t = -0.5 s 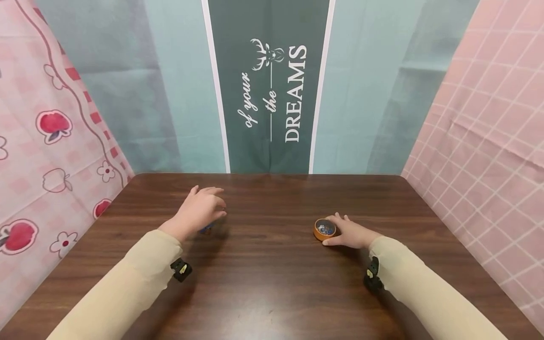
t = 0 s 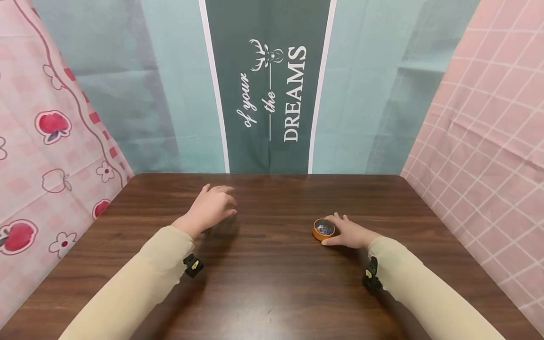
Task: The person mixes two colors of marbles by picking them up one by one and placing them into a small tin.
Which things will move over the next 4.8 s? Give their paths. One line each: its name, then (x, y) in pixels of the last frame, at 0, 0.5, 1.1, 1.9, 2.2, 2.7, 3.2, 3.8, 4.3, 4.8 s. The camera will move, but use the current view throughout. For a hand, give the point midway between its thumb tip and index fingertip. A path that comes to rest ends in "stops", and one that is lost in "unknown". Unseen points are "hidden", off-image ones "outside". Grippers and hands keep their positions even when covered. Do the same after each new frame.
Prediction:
left hand: (239, 212) (250, 214) (262, 214) (283, 220) (291, 221) (308, 225) (320, 230) (326, 229) (310, 228) (293, 225)

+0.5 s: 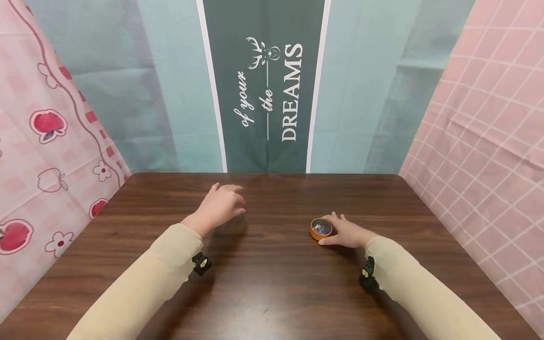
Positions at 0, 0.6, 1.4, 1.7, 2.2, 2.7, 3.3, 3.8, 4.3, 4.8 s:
left hand: (248, 211) (260, 212) (281, 217) (289, 219) (306, 222) (318, 227) (324, 226) (308, 225) (291, 223) (276, 221)

